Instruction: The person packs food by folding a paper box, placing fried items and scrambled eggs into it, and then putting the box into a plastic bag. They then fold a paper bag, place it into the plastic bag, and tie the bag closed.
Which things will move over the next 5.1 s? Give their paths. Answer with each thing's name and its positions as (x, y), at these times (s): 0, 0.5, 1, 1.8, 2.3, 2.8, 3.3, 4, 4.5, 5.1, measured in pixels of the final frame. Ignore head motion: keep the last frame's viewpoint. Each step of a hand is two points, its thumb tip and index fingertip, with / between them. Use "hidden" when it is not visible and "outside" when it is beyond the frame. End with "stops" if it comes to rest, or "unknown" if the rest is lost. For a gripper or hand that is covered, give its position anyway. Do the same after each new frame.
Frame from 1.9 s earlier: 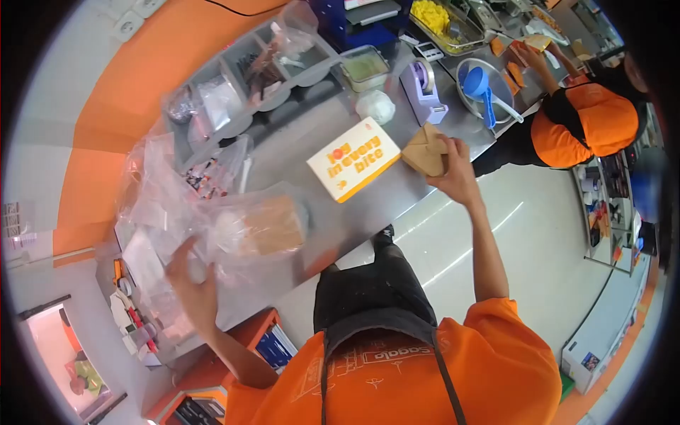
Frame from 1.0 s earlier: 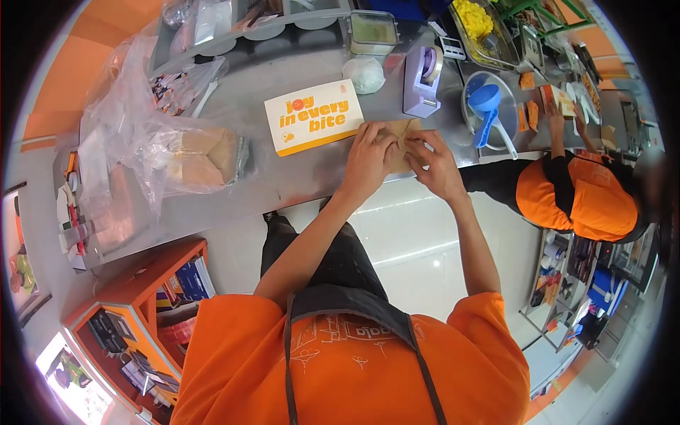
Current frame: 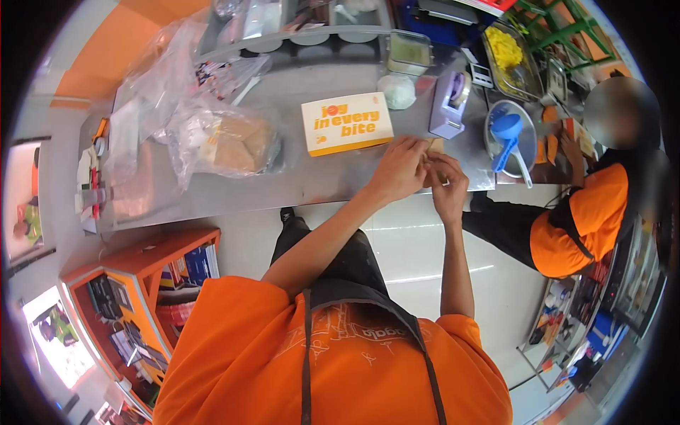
brown paper takeout box: (431, 155) (428, 161) (419, 160) stops
brown paper takeout box: (242, 146) (242, 146) (242, 146) (246, 145) (191, 150) (180, 188) (480, 172) (466, 166) stops
small white and green printed box: (274, 151) (274, 151) (274, 151) (217, 133) (242, 152) (243, 145) stops
left hand: (423, 166)/(426, 149) (425, 169)/(427, 156) (206, 169)/(205, 162) (238, 169)/(241, 123) (183, 177)/(185, 125) (186, 226)/(166, 150) (475, 195)/(487, 154) (462, 172)/(467, 152) (455, 162)/(466, 157) (463, 181)/(471, 169)
right hand: (429, 168)/(428, 164) (466, 173)/(463, 170) (326, 186)/(322, 178) (253, 151)/(247, 148) (231, 145)/(228, 121) (207, 220)/(203, 160) (486, 175)/(490, 165) (483, 215)/(486, 212) (476, 177)/(484, 164) (475, 181)/(477, 175)

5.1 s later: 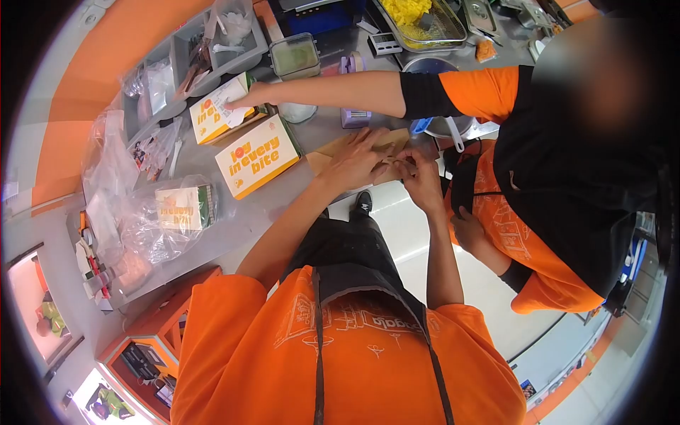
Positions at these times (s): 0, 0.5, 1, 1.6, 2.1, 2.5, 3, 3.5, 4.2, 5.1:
brown paper takeout box: (391, 155) (392, 163) (402, 153) (404, 154) (408, 156) (411, 154) (412, 145) (419, 138) (425, 126) (412, 87)
metal measuring scoop: (425, 21) (425, 21) (425, 21) (425, 21) (425, 21) (425, 21) (425, 21) (425, 21) (425, 21) outside
metal tray of scrambled eggs: (421, 20) (421, 20) (421, 20) (421, 20) (421, 20) (421, 20) (421, 20) (421, 20) (421, 20) (417, 7)
left hand: (385, 169)/(391, 153) (381, 157)/(390, 139) (392, 161)/(396, 142) (393, 165)/(383, 143) (386, 171)/(387, 155) (386, 162)/(392, 146) (381, 146)/(383, 132) (392, 153)/(387, 133) (397, 153)/(386, 137) (399, 30)/(393, 32)
right hand: (400, 164)/(400, 157) (414, 195)/(413, 185) (408, 163)/(409, 151) (413, 163)/(415, 148) (420, 160)/(429, 156) (424, 247)/(421, 244) (436, 267)/(431, 262) (472, 240)/(468, 238) (444, 13)/(439, 13) (445, 8)/(439, 5)

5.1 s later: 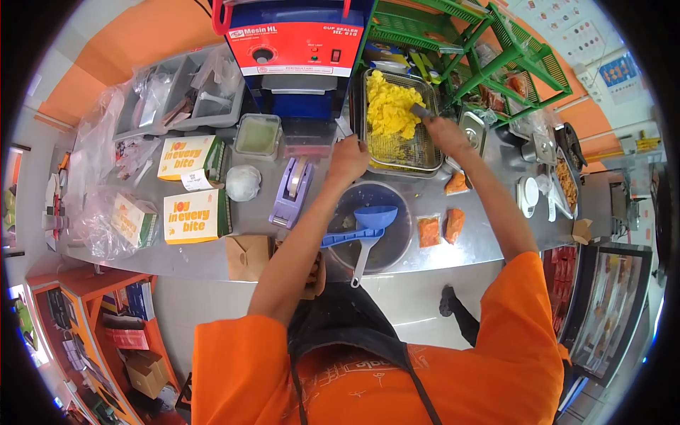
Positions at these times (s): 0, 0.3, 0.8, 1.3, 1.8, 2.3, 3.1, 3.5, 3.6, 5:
brown paper takeout box: (312, 276) (312, 276) (312, 276) (312, 276) (312, 276) (312, 276) (288, 275) (289, 274) (291, 277) (289, 271)
metal measuring scoop: (421, 112) (406, 136) (393, 131) (409, 127) (381, 146) (387, 134) (301, 272) (301, 278) (312, 272) (384, 125)
left hand: (363, 144)/(358, 144) (367, 152)/(365, 145) (365, 149)/(363, 137) (362, 149)/(362, 138) (367, 153)/(367, 142) (355, 153)/(353, 136) (272, 280)/(273, 260) (285, 303)/(277, 260) (291, 304)/(285, 263) (245, 271)/(242, 251)
right hand: (433, 128)/(430, 122) (422, 153)/(414, 145) (417, 142)/(410, 137) (425, 149)/(420, 140) (393, 152)/(392, 158) (411, 147)/(407, 144) (327, 305)/(316, 287) (330, 311)/(316, 292) (340, 306)/(328, 291) (404, 143)/(397, 130)

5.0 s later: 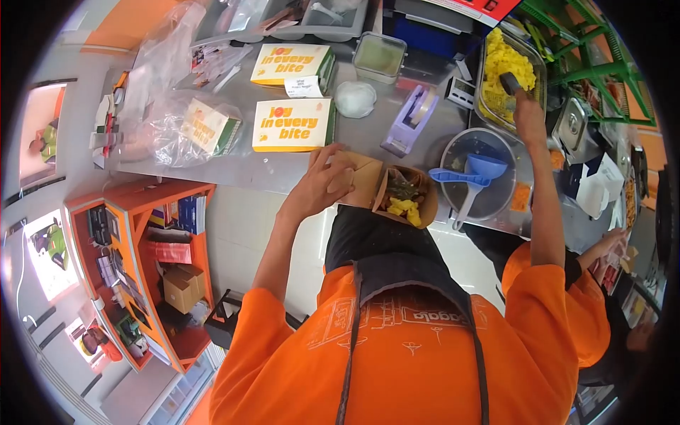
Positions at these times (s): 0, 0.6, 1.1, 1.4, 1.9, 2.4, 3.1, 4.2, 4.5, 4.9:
brown paper takeout box: (357, 180) (348, 180) (350, 177) (347, 176) (341, 182) (353, 182) (353, 183) (357, 172) stops
metal measuring scoop: (510, 83) (376, 143) (373, 136) (366, 134) (378, 131) (516, 102) (518, 78) (525, 99) (501, 94) (485, 83)
left hand: (352, 190)/(354, 168) (345, 190)/(348, 179) (344, 191)/(346, 182) (344, 189)/(344, 179) (340, 186)/(338, 174) (344, 187)/(338, 185) (339, 189)/(337, 172) (342, 168)/(350, 147) (345, 171)/(347, 149) (346, 165)/(347, 142)
right hand: (522, 106)/(518, 91) (357, 195)/(363, 166) (359, 192)/(359, 163) (355, 188)/(354, 160) (354, 181)/(358, 155) (524, 138)/(514, 131) (525, 100)/(521, 82) (527, 119)/(527, 108) (507, 100)/(506, 102) (500, 90)/(495, 92)

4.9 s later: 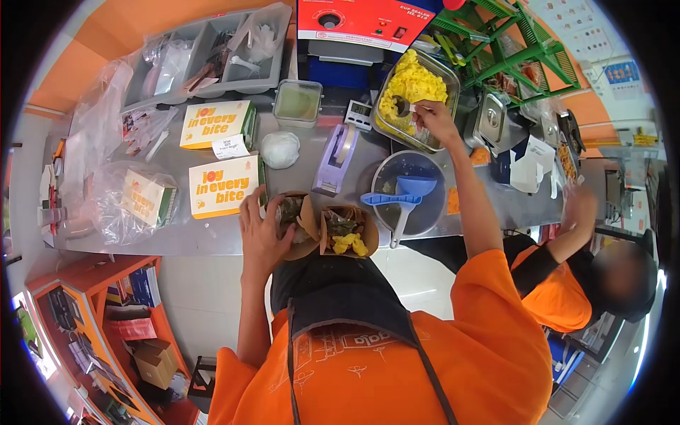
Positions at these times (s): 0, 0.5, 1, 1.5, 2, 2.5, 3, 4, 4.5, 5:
brown paper takeout box: (294, 223) (295, 218) (295, 218) (295, 218) (295, 218) (282, 240) (282, 229) (287, 225) (293, 225) (293, 225)
metal measuring scoop: (401, 106) (397, 108) (388, 109) (412, 105) (437, 126) (318, 212) (306, 224) (430, 105) (435, 109) (435, 109)
left hand: (284, 218)/(280, 196) (372, 116)/(366, 113) (376, 111)/(373, 106) (371, 108)/(374, 109) (363, 137)/(368, 119) (295, 267)/(254, 216) (295, 253)/(258, 209) (299, 247)/(280, 218) (344, 259)/(326, 219) (363, 258)/(341, 220)
right hand: (416, 110)/(412, 112) (404, 121)/(404, 123) (412, 108)/(409, 114) (440, 116)/(433, 116) (451, 160)/(446, 158) (353, 228)/(342, 227) (317, 264)/(308, 248) (441, 111)/(450, 107) (363, 256)/(375, 235) (349, 266)/(368, 229)

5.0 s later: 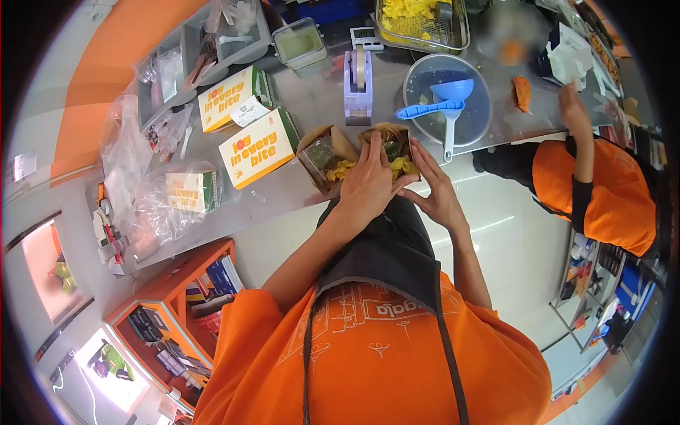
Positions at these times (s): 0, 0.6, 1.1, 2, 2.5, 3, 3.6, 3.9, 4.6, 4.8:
left hand: (414, 178)/(380, 143) (410, 174)/(385, 137) (401, 183)/(381, 147) (378, 150)/(391, 123) (379, 159)/(389, 131) (386, 169)/(390, 139) (390, 178)/(391, 150) (402, 183)/(389, 151) (402, 182)/(383, 160) (396, 174)/(382, 161)
right hand: (401, 191)/(410, 144) (399, 183)/(403, 149) (397, 173)/(399, 151) (400, 177)/(409, 164) (407, 185)/(413, 179) (405, 174)/(407, 173) (403, 170)/(407, 167) (417, 158)/(403, 144) (414, 159)/(396, 143) (409, 160)/(395, 146)

